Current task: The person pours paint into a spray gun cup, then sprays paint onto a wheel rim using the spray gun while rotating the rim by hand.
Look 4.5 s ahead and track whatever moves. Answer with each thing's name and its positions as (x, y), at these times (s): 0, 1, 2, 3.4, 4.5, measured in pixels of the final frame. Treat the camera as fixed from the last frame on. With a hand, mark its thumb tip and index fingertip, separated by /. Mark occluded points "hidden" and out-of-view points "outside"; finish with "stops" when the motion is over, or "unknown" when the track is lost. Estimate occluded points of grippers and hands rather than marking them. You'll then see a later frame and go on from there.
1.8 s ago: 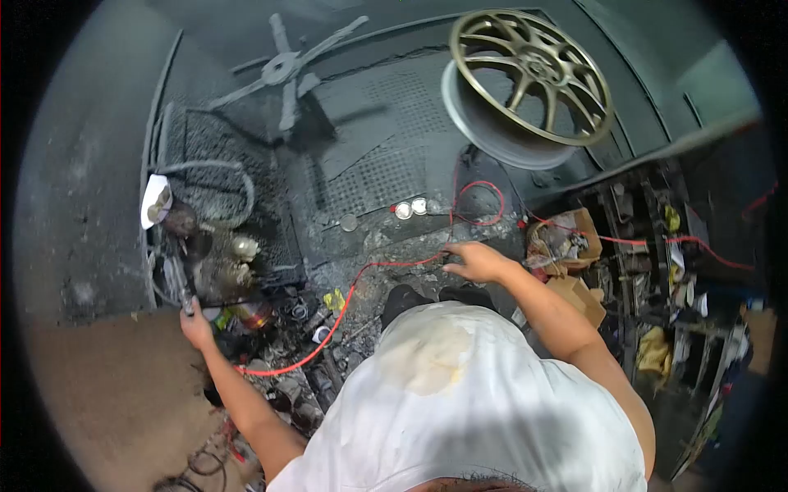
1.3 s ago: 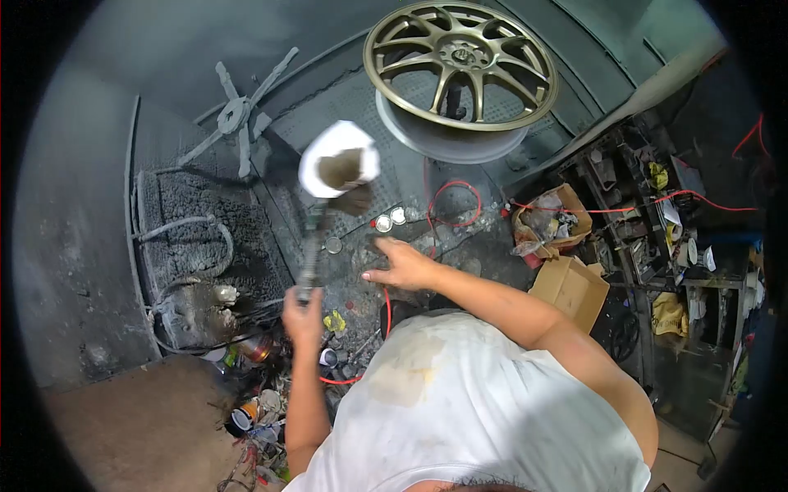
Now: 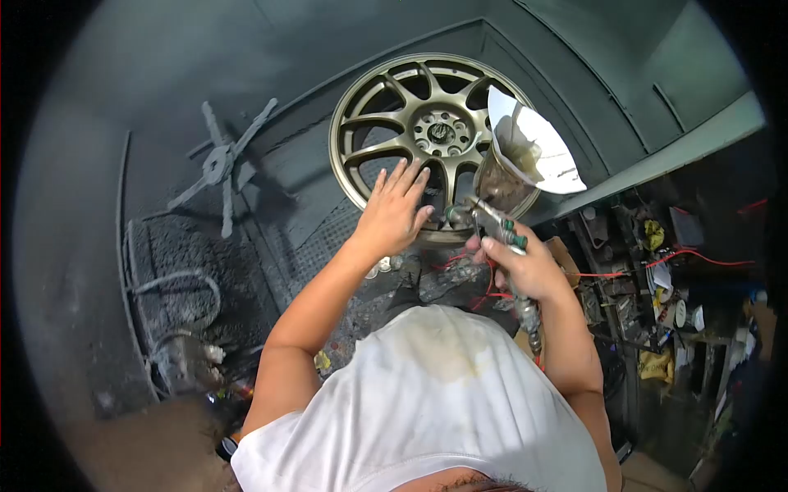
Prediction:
spray gun with cup and white paper filter: (504, 212) (553, 131) (454, 180) (569, 342) (556, 345)
bronze wheel rim: (437, 141) (426, 121) (423, 106) (504, 191) (485, 185)
red air hose: (480, 290) (511, 245) (573, 211) (523, 358) (510, 360)
left hand: (429, 211)/(427, 173) (369, 138)/(361, 113) (384, 230)/(370, 193) (485, 371)/(495, 370) (431, 280)/(435, 251)
right hand: (483, 241)/(480, 216) (530, 155)/(535, 137) (456, 219)/(446, 206) (546, 370)/(548, 345) (533, 374)/(535, 350)

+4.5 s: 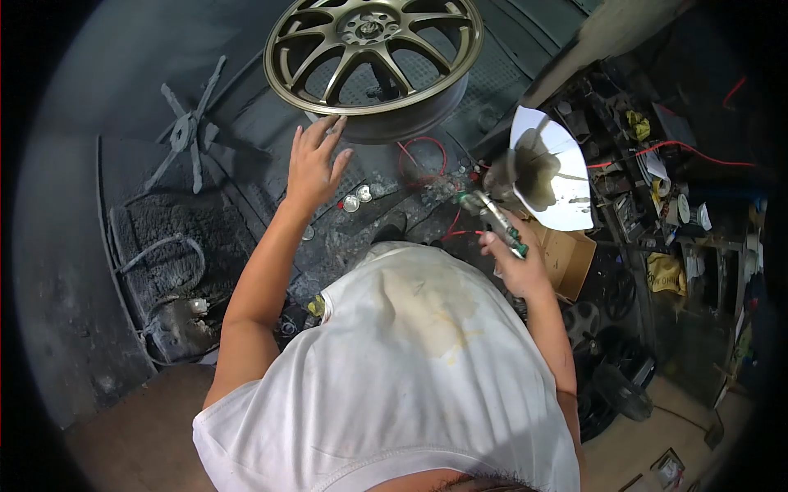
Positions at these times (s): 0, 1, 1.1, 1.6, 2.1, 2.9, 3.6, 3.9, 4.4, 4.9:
spray gun with cup and white paper filter: (507, 200) (556, 206) (529, 216) (554, 219) (590, 215) (482, 294) (483, 297) (408, 301) (323, 364) (292, 376)
bronze wheel rim: (374, 47) (378, 48) (380, 47) (387, 46) (386, 50) (385, 86) (386, 102) stops
red air hose: (454, 225) (476, 236) (483, 230) (493, 238) (516, 248) (470, 254) (442, 306) (489, 310) (393, 363) (319, 394)
left hand: (349, 152)/(345, 121) (338, 141)/(344, 113) (336, 140)/(343, 113) (330, 135)/(340, 116) (303, 114)/(304, 108) (354, 192)/(357, 175) (398, 393)/(411, 381) (358, 393)/(354, 391) (293, 436)/(295, 435) (263, 429)/(265, 434)
right hand: (484, 237)/(486, 214) (532, 235)/(535, 220) (508, 254)/(513, 228) (531, 252)/(540, 229) (567, 237)/(578, 216) (461, 326)/(468, 298) (473, 327)/(468, 315) (425, 323)/(415, 312) (347, 377)/(337, 369) (314, 391)/(303, 381)

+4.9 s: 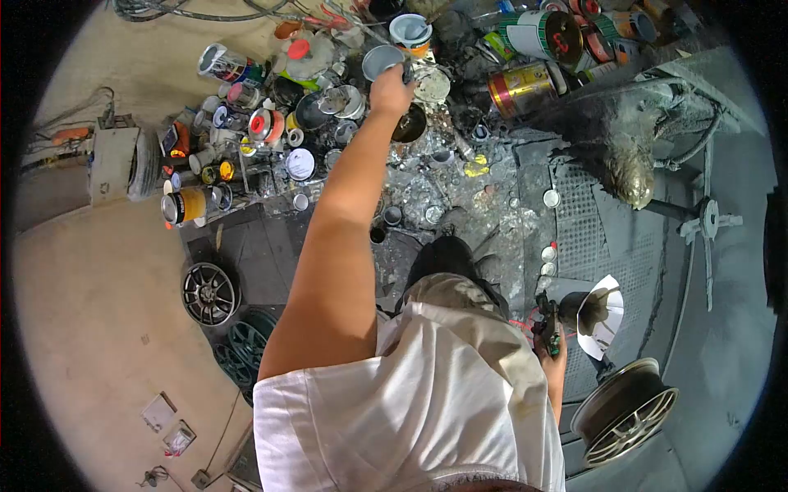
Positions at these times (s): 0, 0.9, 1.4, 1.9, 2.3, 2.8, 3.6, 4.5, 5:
spray gun with cup and white paper filter: (563, 314) (584, 289) (584, 288) (582, 288) (581, 296) (567, 251) (555, 209) (555, 209) (550, 220)
open metal can of bronze paint: (409, 123) (409, 123) (409, 123) (409, 123) (410, 116) (463, 115) (651, 215) (695, 228) (523, 139)
flat paint stirring stick: (408, 74) (390, 106) (394, 104) (379, 116) (385, 102) (415, 81) (632, 114) (622, 46) (414, 75)
red air hose: (522, 325) (550, 307) (552, 307) (551, 302) (540, 300) (596, 329) (627, 321) (627, 319) (609, 313)
left hand: (418, 86)/(402, 78) (398, 112)/(396, 104) (402, 104)/(397, 100) (423, 147)/(388, 135) (433, 127)/(389, 108) (470, 140)/(441, 91) (568, 206)/(643, 164) (575, 186)/(647, 129) (477, 146)/(446, 91)
right hand: (537, 338)/(548, 319) (560, 316)/(573, 294) (562, 314)/(573, 295) (559, 314)/(573, 292) (559, 318)/(568, 300) (556, 280)/(559, 267) (560, 256)/(558, 223) (557, 257)/(556, 220) (540, 261)/(542, 232)

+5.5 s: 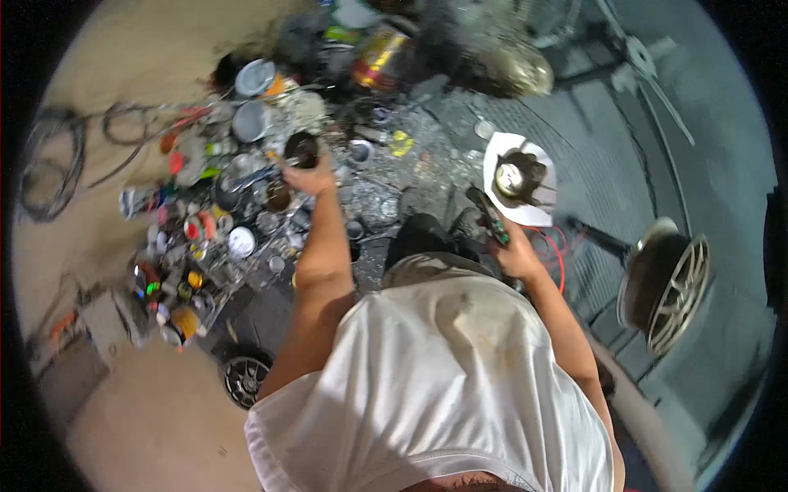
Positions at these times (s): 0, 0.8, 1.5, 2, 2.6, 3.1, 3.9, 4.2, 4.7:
spray gun with cup and white paper filter: (501, 200) (609, 337) (599, 428) (602, 407) (600, 407) (603, 425) (604, 423) (601, 407) (599, 400)
open metal can of bronze paint: (302, 151) (522, 351) hidden hidden hidden hidden hidden hidden hidden
red air hose: (560, 252) (593, 384) (585, 410) (602, 393) (603, 393) (620, 409) (603, 404) (620, 387) (618, 384)
left hand: (323, 151)/(279, 157) (488, 313)/(488, 295) (641, 348)/(645, 343) (652, 337)/(661, 333) (656, 324)/(663, 325) (670, 306)/(671, 303) (658, 335)/(659, 329) (656, 329)/(660, 326) (658, 323)/(662, 321)
right hand: (493, 244)/(487, 210) (586, 355)/(591, 336) (593, 427)/(593, 421) (593, 411)/(597, 406) (593, 411)/(591, 406) (594, 430)/(601, 422) (599, 420)/(602, 418) (596, 409)/(596, 403) (596, 404)/(595, 396)

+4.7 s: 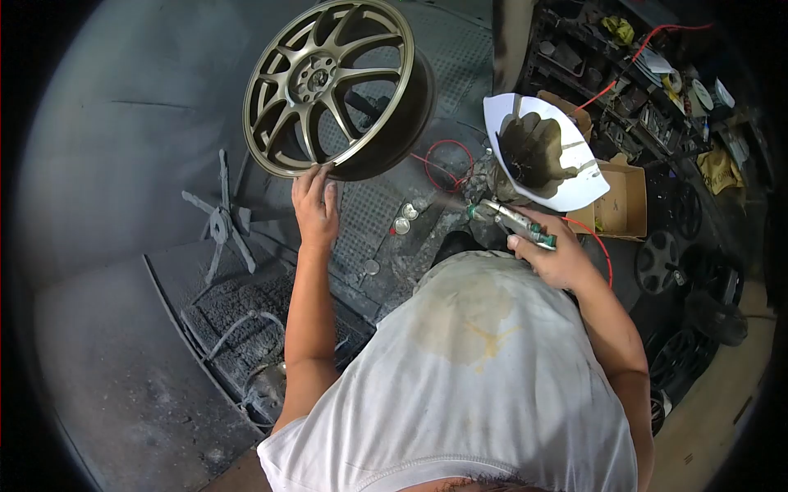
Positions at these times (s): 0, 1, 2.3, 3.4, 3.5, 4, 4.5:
spray gun with cup and white paper filter: (517, 199) (557, 169) (547, 174) (558, 163) (570, 152) (565, 172) (556, 206)
red air hose: (465, 176) (504, 233) (512, 225) (504, 231) (508, 226) (505, 229) (510, 238)
left hand: (332, 184)/(328, 166) (323, 174)/(319, 167) (319, 170)/(317, 165) (304, 179)/(306, 167) (297, 179)/(301, 168) (273, 173)/(278, 168) (257, 165)/(254, 161)
right hand: (512, 237)/(512, 214) (552, 214)/(559, 187) (538, 224)/(538, 190) (552, 205)/(553, 178) (561, 197)/(564, 168) (556, 217)/(559, 197) (549, 260)/(546, 223)

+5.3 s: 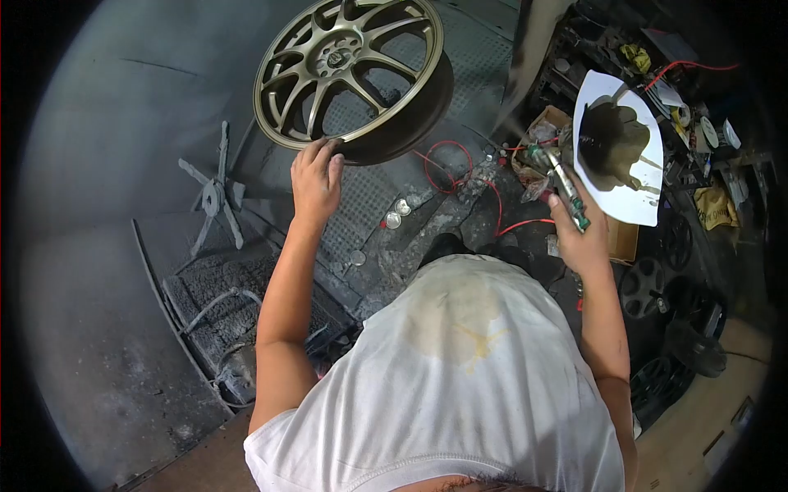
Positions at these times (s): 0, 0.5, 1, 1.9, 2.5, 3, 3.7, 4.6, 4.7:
spray gun with cup and white paper filter: (566, 162) (535, 181) (569, 188) (600, 177) (560, 156) (388, 0) outside outside outside
red air hose: (499, 229) (500, 217) (521, 213) (541, 217) (536, 221) (408, 152) (323, 56) (350, 50) (358, 58)
left hand: (339, 157)/(336, 142) (325, 154)/(326, 141) (292, 152)/(297, 142) (503, 278)/(507, 270) (441, 174)/(435, 171) (390, 194)/(415, 200) (294, 119)/(305, 120) (346, 153)/(355, 150) (367, 155)/(378, 153)
right hand: (553, 199)/(557, 187) (533, 219)/(535, 195) (558, 234)/(559, 203) (600, 212)/(595, 194) (572, 221)/(544, 186) (382, 31)/(389, 32) outside outside outside

